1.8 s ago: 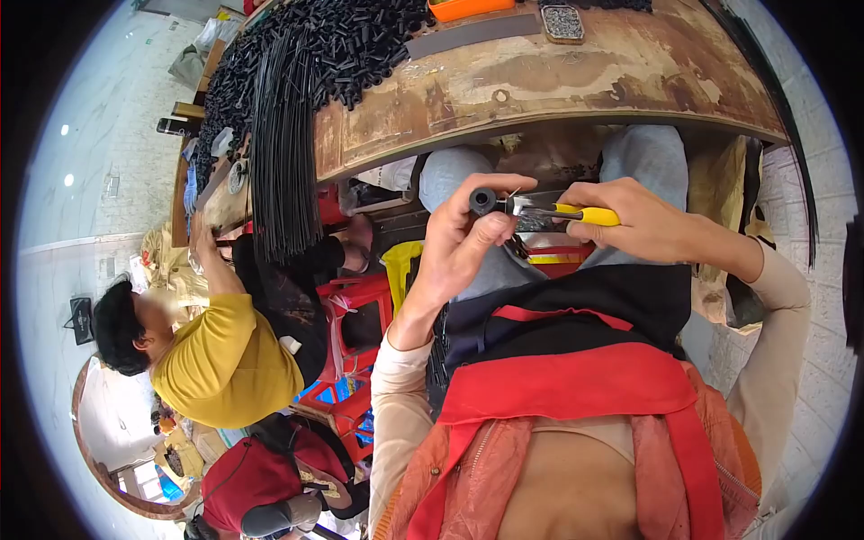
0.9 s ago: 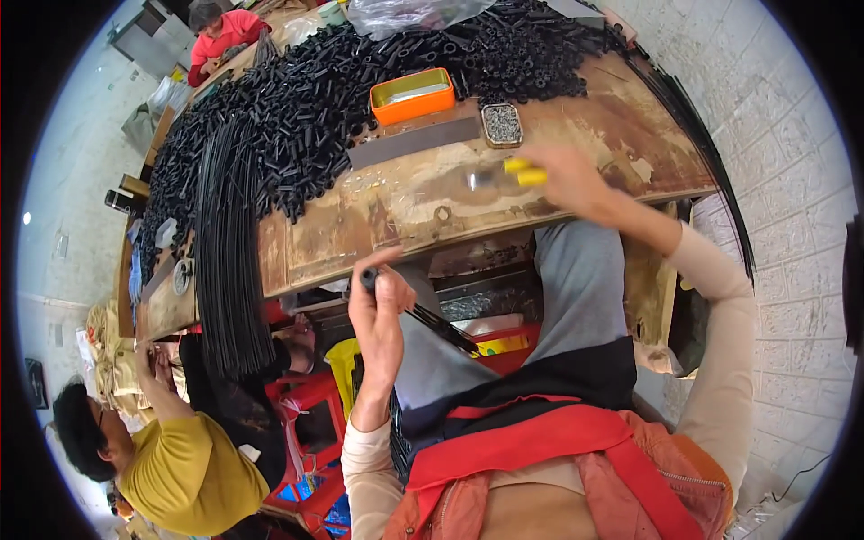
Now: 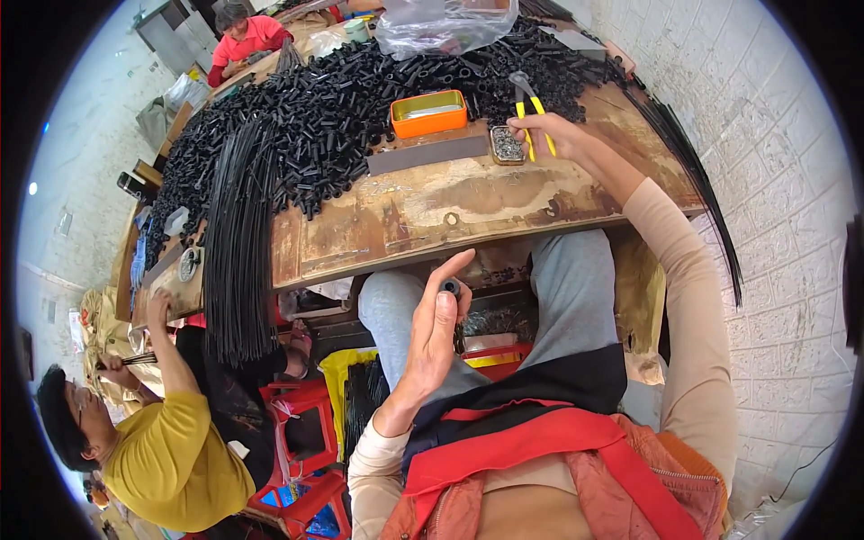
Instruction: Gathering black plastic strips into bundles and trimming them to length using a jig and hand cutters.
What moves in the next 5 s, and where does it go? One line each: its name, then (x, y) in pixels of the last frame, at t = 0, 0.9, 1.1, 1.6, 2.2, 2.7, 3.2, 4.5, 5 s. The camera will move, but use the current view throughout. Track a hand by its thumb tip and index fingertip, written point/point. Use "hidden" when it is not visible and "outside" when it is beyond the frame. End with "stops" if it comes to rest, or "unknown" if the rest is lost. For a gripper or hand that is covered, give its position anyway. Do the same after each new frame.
yellow-handled cutters: (529, 108) (573, 279) (582, 285) (584, 284) (513, 254) (526, 318) (534, 337) (593, 190) (631, 173)
black strip bundle with round cap: (456, 313) (481, 328) (486, 327) (491, 321) (467, 323) (462, 326) (458, 331) (398, 276) (371, 316)
left hand: (449, 293)/(467, 258) (472, 301)/(502, 269) (484, 295)/(510, 270) (494, 296)/(510, 266) (450, 280)/(484, 249) (453, 287)/(482, 289) (455, 307)/(479, 306) (207, 107)/(267, 75) (354, 306)/(383, 320)
right hand: (510, 124)/(512, 130) (514, 304)/(511, 290) (518, 307)/(519, 291) (521, 299)/(526, 288) (495, 273)/(510, 248) (530, 324)/(507, 296) (537, 336)/(540, 353) (575, 201)/(580, 192) (719, 172)/(721, 169)

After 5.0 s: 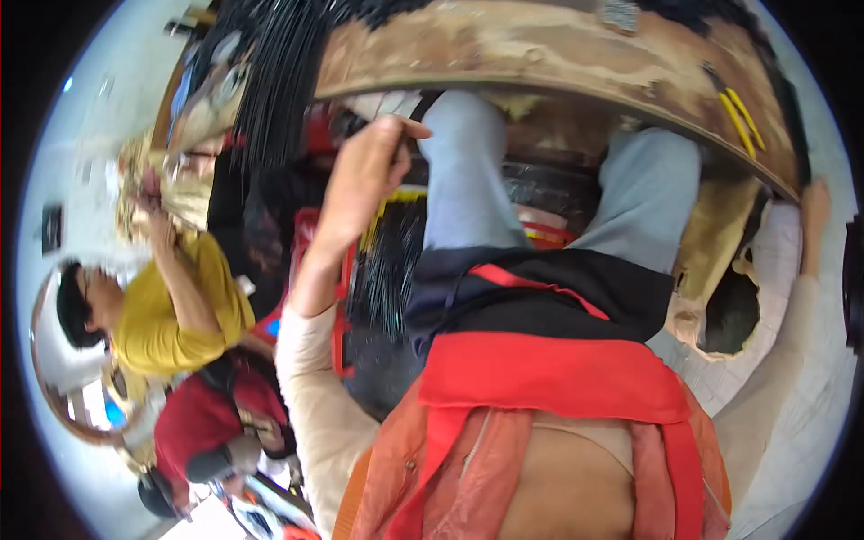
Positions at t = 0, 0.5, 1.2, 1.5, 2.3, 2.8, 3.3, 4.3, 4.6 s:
bundle of black strips: hidden hidden hidden hidden outside outside (518, 6) (507, 10) outside
left hand: (391, 117)/(423, 145) (407, 188)/(408, 167) (511, 238)/(531, 212) (534, 235)/(562, 208) (350, 24)/(407, 30) outside outside (497, 13)/outside (508, 10)/outside

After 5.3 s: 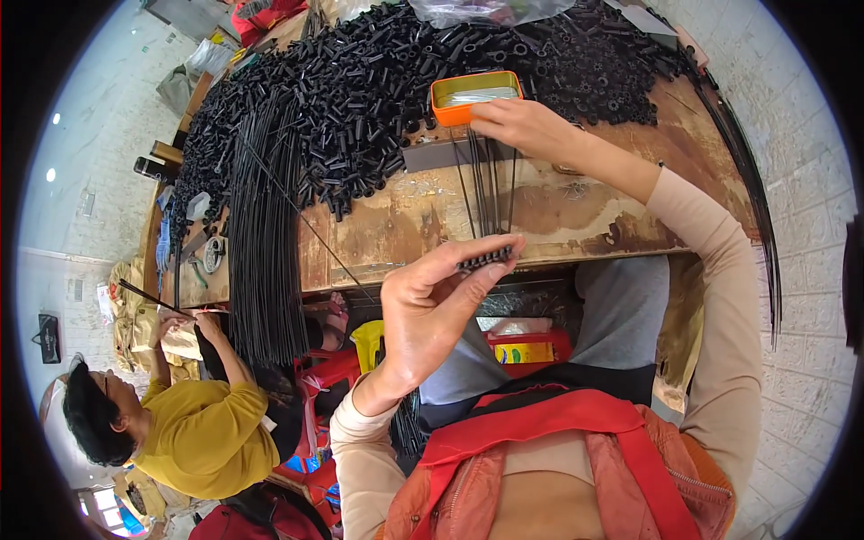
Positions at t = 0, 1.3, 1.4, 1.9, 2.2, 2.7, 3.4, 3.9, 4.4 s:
bundle of black strips: (486, 216) (486, 264) (482, 266) (474, 266) (473, 266) (476, 269) (481, 276) (487, 215) (489, 216)
thin metal wire: hidden hidden (502, 194) (478, 196) (478, 197) (479, 202) (476, 213) (460, 253) (508, 293)
left hand: (493, 276)/(503, 241) (478, 226)/(475, 177) (485, 230)/(488, 190) (464, 214)/(474, 194) (464, 215)/(475, 194) (469, 219)/(479, 193) (485, 235)/(493, 204) (506, 282)/(511, 227) (505, 275)/(518, 219)
right hand: (501, 141)/(490, 134) (536, 171)/(523, 159) (542, 215)/(524, 198) (554, 223)/(490, 198) (557, 226)/(489, 198) (567, 219)/(508, 191) (570, 230)/(531, 216) (536, 118)/(527, 112) (486, 94)/(485, 93)

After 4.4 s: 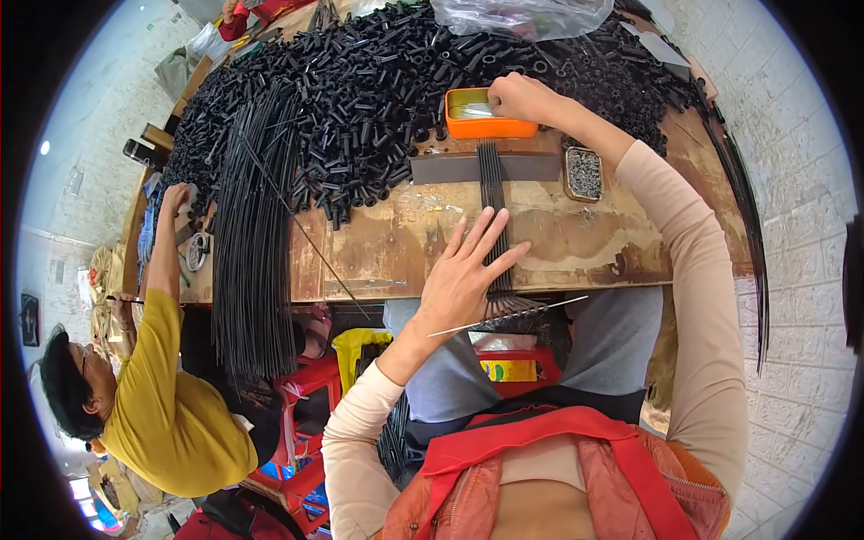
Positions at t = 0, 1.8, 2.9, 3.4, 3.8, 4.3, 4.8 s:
bundle of black strips: (497, 236) (496, 234) (493, 231) (497, 253) (498, 273) (499, 298) (499, 299)
thin metal wire: (510, 316) (520, 273) (525, 279) (510, 336) (502, 388) (489, 452) (493, 454)
thin metal wire: hidden hidden hidden (483, 102) (492, 155) (479, 153) (487, 153)
left hand: (507, 296)/(527, 242) (511, 300)/(532, 243) (508, 300)/(533, 243) (490, 292)/(527, 251) unknown
right hand: (502, 108)/(500, 107) (517, 142)/(511, 134) (497, 110)/(493, 102) (502, 101)/(500, 97) (527, 154)/(510, 146) (517, 153)/(503, 149) (525, 148)/(518, 142)

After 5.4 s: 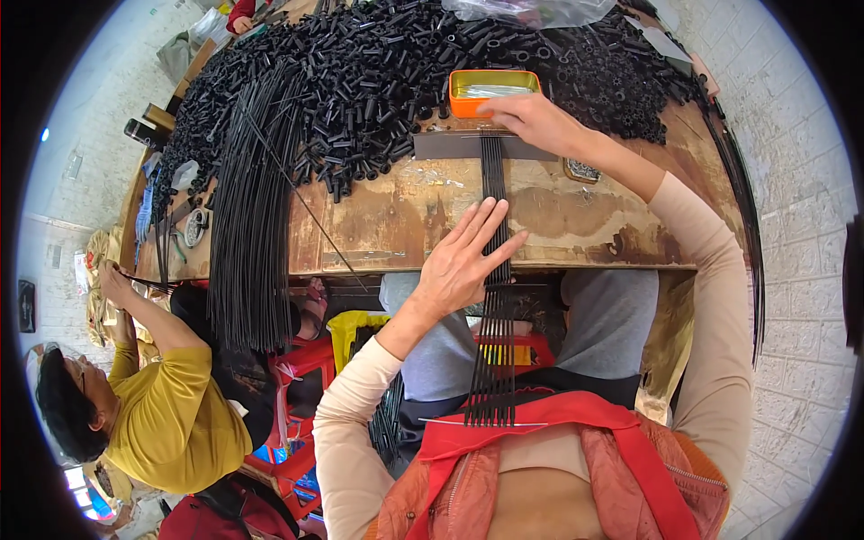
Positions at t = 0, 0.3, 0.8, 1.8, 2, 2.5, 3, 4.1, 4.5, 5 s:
bundle of black strips: (497, 274) (493, 267) (585, 216) (605, 345) (550, 296) (532, 291) (522, 286) (525, 287) (524, 281) (519, 283)
thin metal wire: (483, 424) (505, 360) hidden hidden hidden hidden hidden hidden hidden hidden
left hand: (476, 269)/(527, 233) (467, 221)/(487, 177) (517, 189)/(548, 197) (586, 298)/(591, 271) (546, 327)/(549, 313) (500, 356)/(502, 335) (481, 240)/(483, 229) (436, 218)/(437, 211) (364, 108)/(346, 108) (426, 117)/(420, 100)
right hand: (501, 120)/(486, 105) (541, 311)/(486, 244) (602, 162)/(561, 155) (651, 328)/(622, 286) (567, 253)/(548, 275) (529, 303)/(515, 298) (515, 293)/(505, 276) (516, 298)/(509, 284) (515, 294)/(509, 281) (510, 300)/(503, 288)

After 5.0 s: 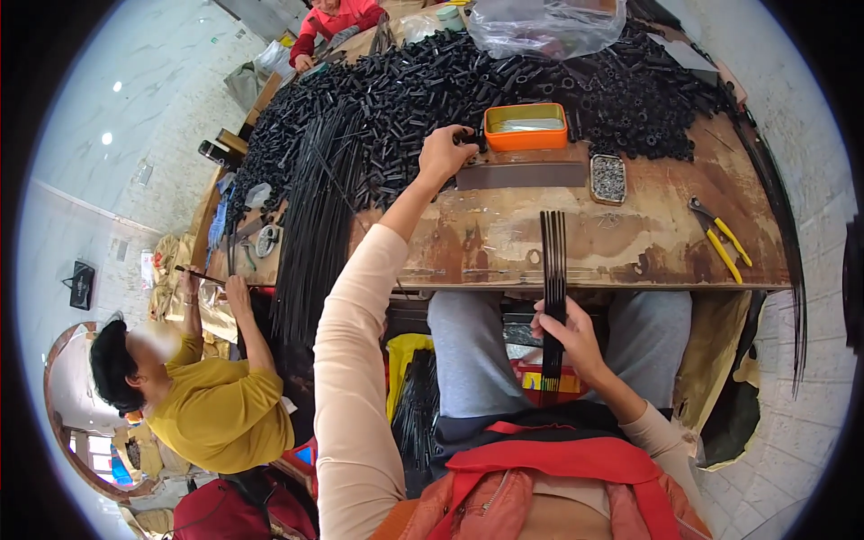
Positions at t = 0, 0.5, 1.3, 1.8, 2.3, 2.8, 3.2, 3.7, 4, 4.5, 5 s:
bundle of black strips: (553, 304) (540, 311) (554, 445) (551, 446) (554, 446) (553, 448) (553, 449) (552, 448) (553, 447) (552, 447) (547, 453)
black plastic flanged sleeve: (463, 139) (500, 204) (463, 332) (462, 338) (471, 342) (469, 345) (469, 343) (472, 345) (469, 346) (465, 358) (474, 356)
small black plastic cap: hidden hidden (482, 305) (494, 318) (506, 322) (505, 323) (502, 325) (509, 328) (507, 330) stops
left hand: (473, 150)/(468, 135) (528, 209)/(530, 208) (486, 311)/(495, 300) (490, 327)/(499, 319) (501, 331)/(510, 322) (501, 334)/(500, 306) (501, 335)/(507, 324) (505, 339)/(513, 328) (502, 340)/(510, 330) (503, 347)/(509, 327) (502, 354)/(507, 330)
right hand: (543, 319)/(539, 308) (559, 305)/(529, 311) (533, 381)/(531, 374) (533, 378)/(531, 374) (533, 383)/(532, 379) (533, 383)/(532, 378) (532, 383)/(531, 380) (530, 383)/(530, 380) (528, 382)/(528, 378) (525, 381)/(525, 372) (525, 375)/(524, 366)

